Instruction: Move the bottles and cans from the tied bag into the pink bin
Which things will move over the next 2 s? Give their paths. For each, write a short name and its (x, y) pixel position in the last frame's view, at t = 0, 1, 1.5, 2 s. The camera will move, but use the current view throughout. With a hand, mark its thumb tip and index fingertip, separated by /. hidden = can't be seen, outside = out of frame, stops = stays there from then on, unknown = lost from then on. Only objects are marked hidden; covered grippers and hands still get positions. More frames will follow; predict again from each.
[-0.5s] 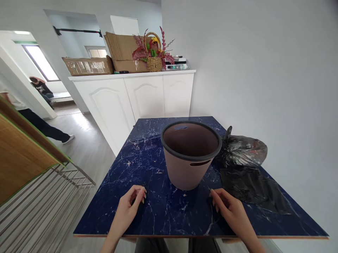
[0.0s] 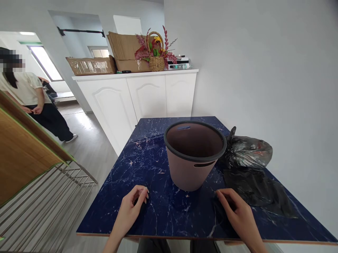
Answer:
empty black bin liner: (256, 190) (251, 196) (235, 208) (204, 232)
left hand: (148, 190)/(148, 196) (149, 189)/(149, 195) (154, 196)/(155, 202) (170, 215)/(173, 192)
right hand: (218, 194)/(216, 196) (243, 210)/(244, 201) unknown

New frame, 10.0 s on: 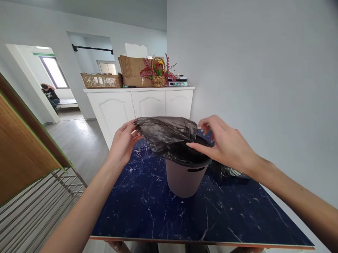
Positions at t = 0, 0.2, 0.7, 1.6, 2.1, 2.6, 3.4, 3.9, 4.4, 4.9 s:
empty black bin liner: (170, 138) (172, 141) (186, 133) (186, 155) (180, 155) (184, 155) (187, 157) (189, 156) stops
left hand: (140, 123)/(142, 122) (143, 124)/(144, 123) (155, 120)/(152, 120) (156, 150)/(152, 141) (161, 135)/(161, 132) (172, 130)/(169, 131) (165, 149)/(166, 153) (157, 144)/(157, 138) (179, 170)/(166, 145) (171, 186)/(163, 157)
right hand: (191, 141)/(201, 129) (191, 151)/(196, 143) (215, 108)/(210, 113) (207, 193)/(208, 193) (204, 165)/(195, 159) (207, 132)/(200, 130) (209, 147)/(204, 138) unknown

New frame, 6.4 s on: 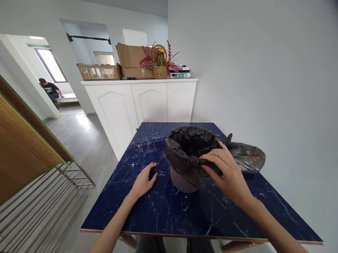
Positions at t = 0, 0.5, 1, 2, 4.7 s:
empty black bin liner: (192, 152) (301, 175) stops
left hand: (157, 173)/(157, 164) (157, 176)/(159, 167) (153, 197)/(156, 180) (154, 196)/(155, 180) (153, 194)/(155, 180)
right hand: (204, 163)/(200, 160) (203, 185)/(226, 163) (211, 197)/(207, 194) (209, 198)/(206, 195) unknown

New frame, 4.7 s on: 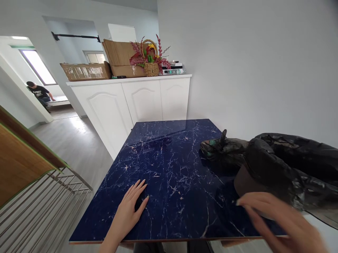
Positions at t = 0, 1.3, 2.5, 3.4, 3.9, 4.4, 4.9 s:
black bag of bottles and cans: (224, 152) (224, 152) (224, 152) (226, 151) (222, 154) (205, 165) (173, 165)
left hand: (147, 199)/(148, 184) (143, 193)/(145, 183) (142, 194)/(143, 183) (142, 196)/(144, 185) (141, 197)/(144, 186) (142, 198)/(144, 187) (159, 184)/(162, 173)

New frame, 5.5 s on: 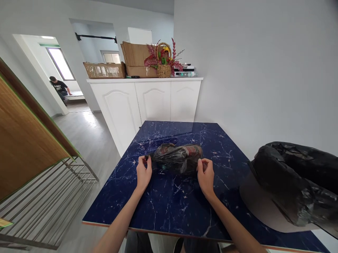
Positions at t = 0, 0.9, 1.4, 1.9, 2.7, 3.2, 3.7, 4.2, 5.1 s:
clear bottle with teal cap: hidden hidden (174, 166) (174, 166) (178, 165) (172, 167) (151, 164) (124, 151) (126, 150)
left hand: (150, 158)/(150, 159) (167, 183)/(173, 181) (157, 167)/(159, 166) (157, 153)/(160, 144) (165, 164)/(164, 158) (163, 170)/(159, 160) (137, 157)/(137, 154) (120, 134)/(120, 135) (168, 175)/(173, 171)
right hand: (199, 162)/(199, 163) (183, 180)/(176, 186) (182, 174)/(180, 170) (180, 173)/(186, 158) (186, 168)/(190, 161) (188, 168)/(188, 163) (190, 167)/(190, 162) (191, 167)/(193, 160) (193, 166)/(191, 162)

